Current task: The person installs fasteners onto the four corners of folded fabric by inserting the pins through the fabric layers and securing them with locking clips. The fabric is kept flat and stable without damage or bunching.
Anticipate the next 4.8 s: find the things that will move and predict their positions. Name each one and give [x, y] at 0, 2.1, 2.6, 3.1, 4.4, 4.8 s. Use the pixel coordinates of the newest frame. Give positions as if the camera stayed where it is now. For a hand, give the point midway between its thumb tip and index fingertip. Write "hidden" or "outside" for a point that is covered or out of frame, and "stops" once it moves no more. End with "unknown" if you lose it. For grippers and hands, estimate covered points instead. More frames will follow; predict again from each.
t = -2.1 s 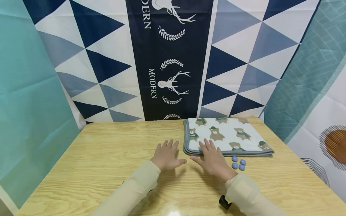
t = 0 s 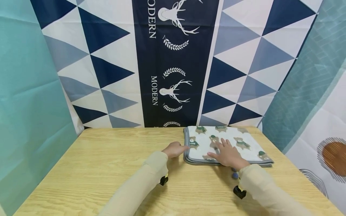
folded bear-print blanket: [225, 145] [225, 145] [225, 146] [224, 146] [205, 145] [200, 145]
left hand: [191, 148] [194, 148] [194, 151] [191, 152] [173, 151] [166, 151]

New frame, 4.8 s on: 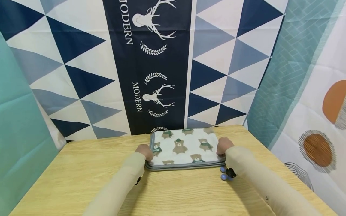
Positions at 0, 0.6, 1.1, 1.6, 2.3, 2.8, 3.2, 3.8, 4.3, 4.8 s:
folded bear-print blanket: [187, 148] [177, 151] [172, 152] [168, 153] [161, 154] [158, 154] stops
left hand: [153, 157] [144, 162] [139, 165] [134, 167] [125, 169] [122, 170] [121, 170] stops
right hand: [226, 151] [218, 152] [213, 153] [208, 154] [202, 154] [199, 154] [198, 154] stops

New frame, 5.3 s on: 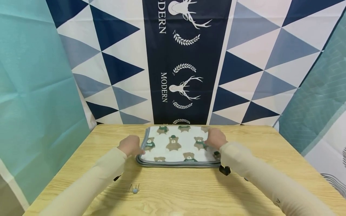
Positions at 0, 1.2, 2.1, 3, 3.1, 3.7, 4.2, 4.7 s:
fastener pin: hidden hidden hidden [139, 163] [139, 161] [140, 155] [140, 154] [142, 151]
left hand: [147, 153] [143, 190] [144, 188] [150, 165] [150, 162] [151, 155] stops
right hand: [213, 142] [165, 161] [163, 159] [165, 151] [165, 150] [166, 148] stops

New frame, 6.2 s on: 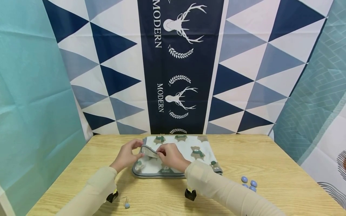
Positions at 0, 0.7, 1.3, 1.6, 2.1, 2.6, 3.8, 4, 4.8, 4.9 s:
left hand: [150, 149] [150, 152] [150, 153] [149, 155] [151, 157] stops
right hand: [162, 154] [161, 155] [160, 158] [160, 160] [164, 165] [173, 165] [213, 163] [220, 165] [245, 177] [245, 178]

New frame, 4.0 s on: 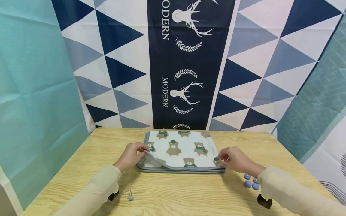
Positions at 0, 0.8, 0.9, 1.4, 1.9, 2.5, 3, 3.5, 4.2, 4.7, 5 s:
round blue locking clip: [247, 176] [246, 175] [246, 175] [245, 175] [237, 166] [208, 151] [196, 148] [188, 146] [172, 144] [165, 145] [164, 144]
right hand: [225, 162] [249, 175] [249, 176] [249, 175] [241, 166] [214, 151] [202, 147] [193, 145] [177, 143] [169, 144] [168, 143]

